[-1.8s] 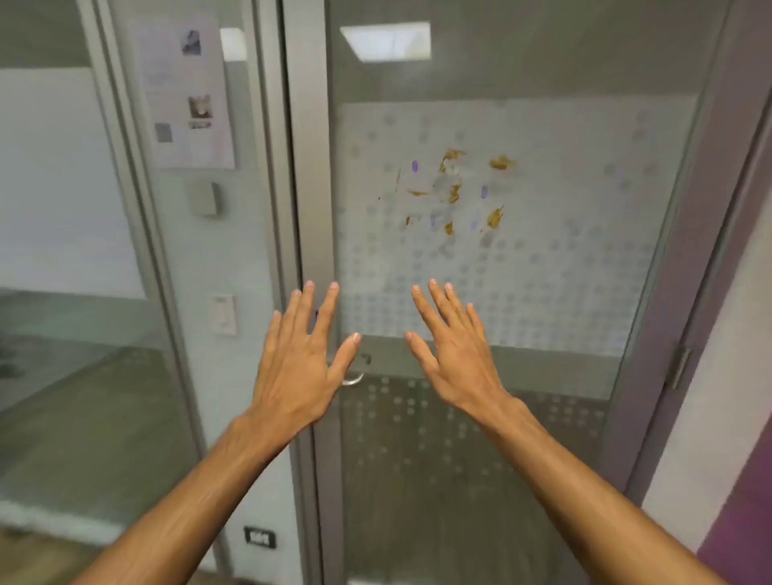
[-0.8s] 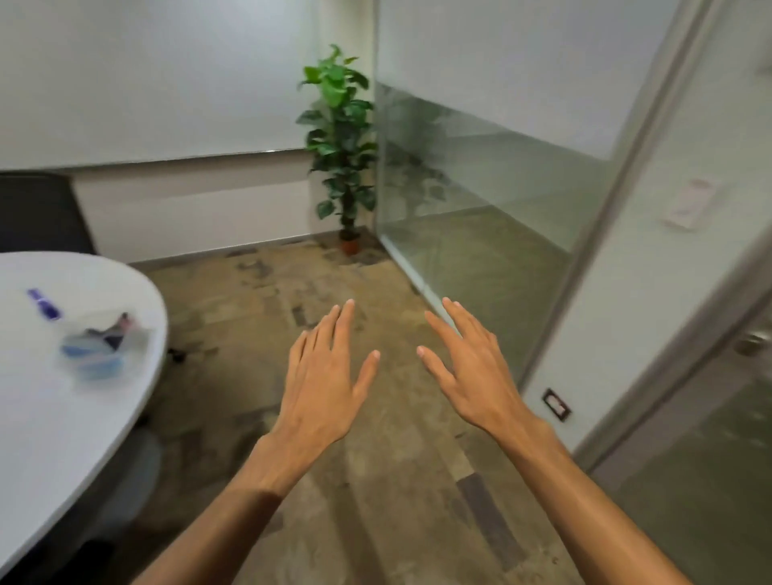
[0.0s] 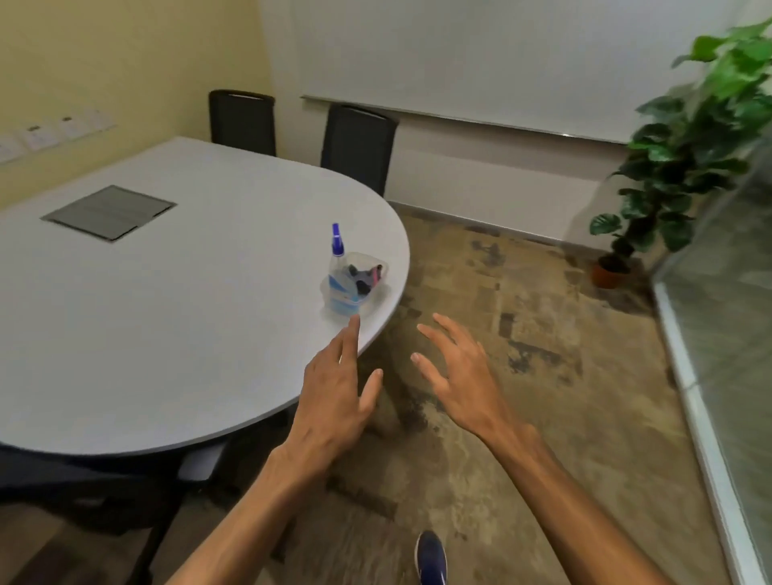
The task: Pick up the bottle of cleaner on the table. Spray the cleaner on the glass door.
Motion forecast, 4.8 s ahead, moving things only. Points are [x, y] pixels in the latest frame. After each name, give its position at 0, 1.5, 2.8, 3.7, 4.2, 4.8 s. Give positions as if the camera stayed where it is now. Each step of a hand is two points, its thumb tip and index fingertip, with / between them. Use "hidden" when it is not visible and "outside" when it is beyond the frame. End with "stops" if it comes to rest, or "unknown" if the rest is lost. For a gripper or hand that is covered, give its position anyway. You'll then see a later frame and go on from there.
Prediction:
spray bottle of blue cleaner: [341, 281] [338, 274] [428, 264] outside outside hidden
left hand: [384, 369]/[354, 314] [316, 275]/[299, 258] [392, 259]/[391, 236] outside unknown
right hand: [415, 352]/[420, 323] [321, 251]/[336, 242] [423, 222]/[432, 217] outside unknown

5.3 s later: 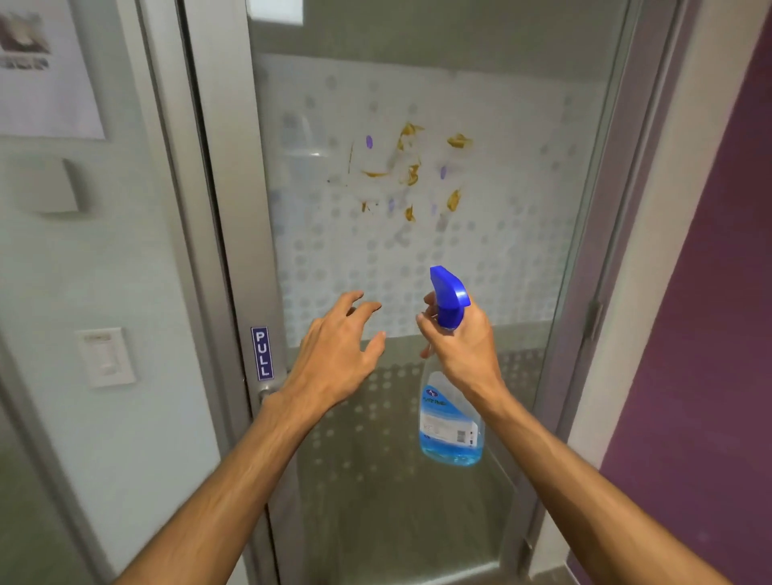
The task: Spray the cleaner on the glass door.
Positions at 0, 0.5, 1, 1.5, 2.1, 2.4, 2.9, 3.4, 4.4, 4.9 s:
spray bottle of blue cleaner: [449, 388] [454, 288] [401, 264] [393, 276] [421, 256] [456, 287] [503, 253] [513, 258] [396, 484] hidden
left hand: [385, 326]/[379, 297] [411, 246]/[400, 222] [361, 222]/[350, 197] [345, 218]/[336, 196] [368, 220]/[359, 192] [394, 226]/[384, 198] [438, 225]/[429, 198] [445, 236]/[433, 208] [299, 527]/[255, 479] unknown
right hand: [422, 309]/[430, 301] [442, 205]/[444, 219] [369, 186]/[374, 194] [363, 204]/[368, 210] [412, 182]/[414, 191] [443, 223]/[447, 226] [492, 186]/[496, 195] [495, 196]/[505, 199] [333, 434]/[335, 433] unknown

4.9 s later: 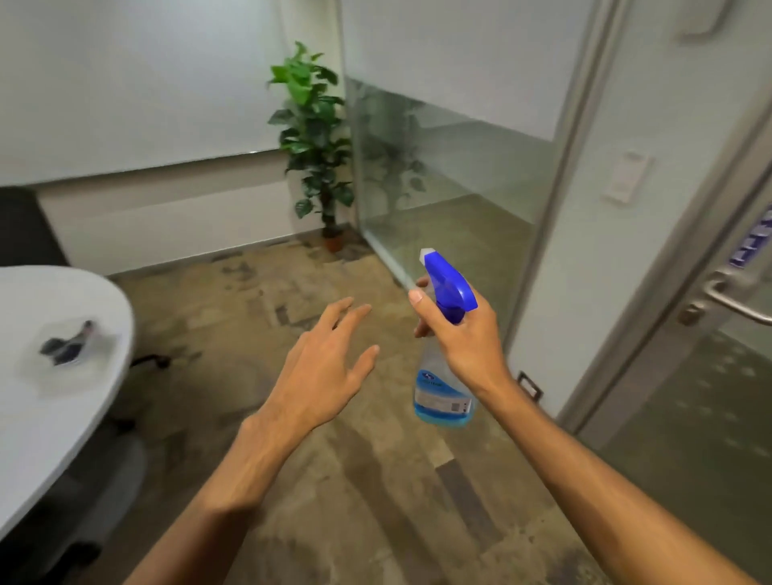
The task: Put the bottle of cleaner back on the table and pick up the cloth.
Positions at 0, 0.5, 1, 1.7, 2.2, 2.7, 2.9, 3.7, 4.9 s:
spray bottle of blue cleaner: [443, 362] [218, 381] [71, 363] outside outside outside outside stops
grey cloth with pink trim: [66, 346] [66, 346] [66, 346] [66, 346] [66, 346] [66, 346] [66, 346] [66, 346] [50, 344]
left hand: [376, 346]/[367, 303] [128, 391]/[124, 373] outside outside outside outside outside outside [68, 347]/outside
right hand: [413, 293]/[417, 282] [149, 332]/[155, 325] outside outside outside outside outside outside [54, 351]/[48, 353]

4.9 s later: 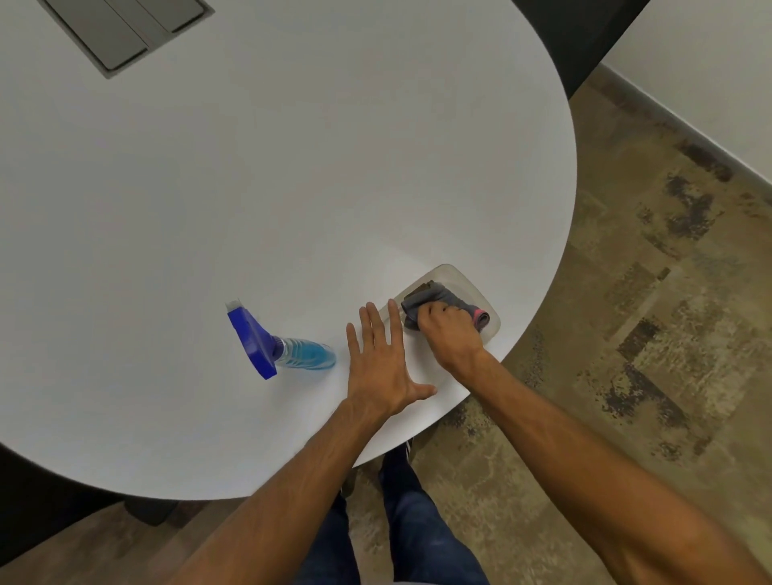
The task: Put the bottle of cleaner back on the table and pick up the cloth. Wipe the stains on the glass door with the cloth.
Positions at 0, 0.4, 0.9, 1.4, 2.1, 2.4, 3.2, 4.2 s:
grey cloth with pink trim: [442, 304] [433, 301] [479, 336] [479, 460] outside outside hidden hidden
left hand: [442, 380]/[385, 299] [442, 381]/[384, 299] [479, 323]/[455, 301] [486, 404]/[474, 376] outside outside unknown
right hand: [433, 325]/[429, 310] [448, 314]/[440, 304] [478, 343]/[478, 328] [482, 471]/[497, 427] outside outside unknown

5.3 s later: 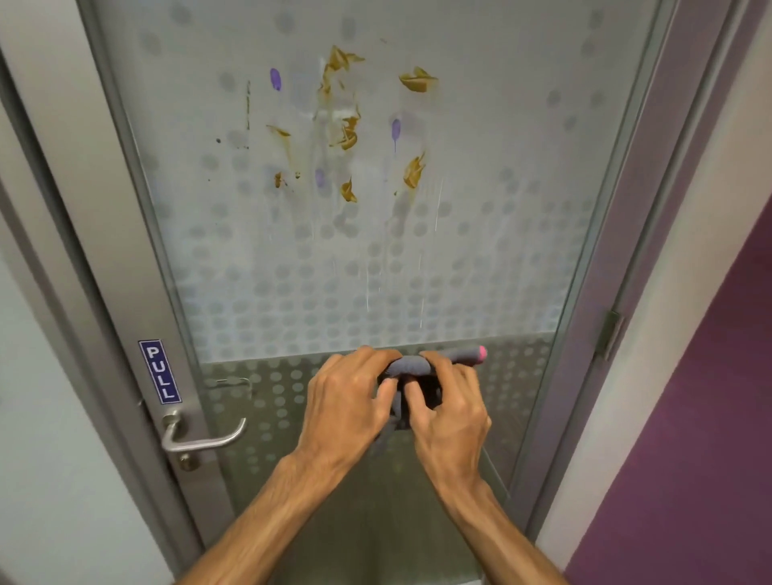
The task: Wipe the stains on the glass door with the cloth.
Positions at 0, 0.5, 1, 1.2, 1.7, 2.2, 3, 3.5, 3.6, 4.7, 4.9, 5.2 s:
grey cloth with pink trim: [410, 380] [418, 285] [412, 265] [457, 256] [373, 284] [473, 254] [444, 255] [337, 274] [326, 255] [232, 144] [262, 58] [252, 162]
left hand: [387, 379]/[396, 361] [333, 297]/[306, 257] [317, 297]/[301, 257] [320, 296]/[304, 255] [311, 300]/[301, 259] [308, 302]/[293, 260] [280, 289]/[260, 249] [253, 276]/[229, 234] [240, 267]/[206, 225] [259, 318]/[233, 275] stops
right hand: [415, 382]/[422, 359] [391, 294]/[395, 271] [377, 279]/[372, 254] [434, 242]/[450, 215] [352, 298]/[338, 272] [458, 230]/[487, 217] [424, 235]/[453, 216] [321, 294]/[289, 273] [303, 279]/[277, 254] [214, 167]/[179, 124] [222, 78]/[216, 24] [239, 192]/[206, 157]

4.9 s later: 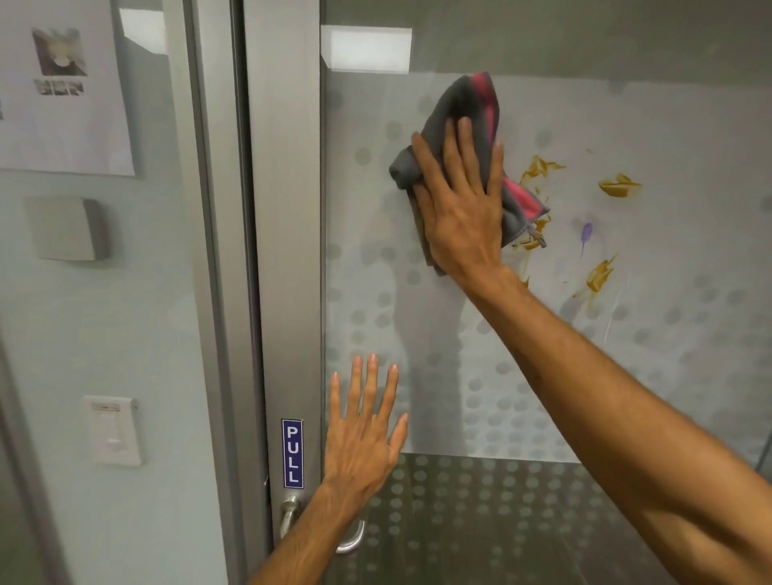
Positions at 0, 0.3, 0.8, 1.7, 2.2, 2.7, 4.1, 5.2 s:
grey cloth with pink trim: [464, 169] [430, 260] [467, 176] [492, 217] [505, 265] [634, 106] [598, 341] [663, 288]
left hand: [404, 414]/[385, 364] [404, 415]/[384, 366] [405, 408]/[384, 361] [395, 298]/[371, 245] [404, 285]/[385, 239] [442, 274]/[426, 224] [535, 261]/[536, 211] [541, 274]/[542, 224]
right hand: [422, 186]/[428, 142] [409, 286]/[391, 255] [448, 196]/[431, 162] [482, 242]/[448, 229] [483, 300]/[462, 271] [589, 122]/[574, 86] [590, 360]/[567, 347] [657, 293]/[634, 274]

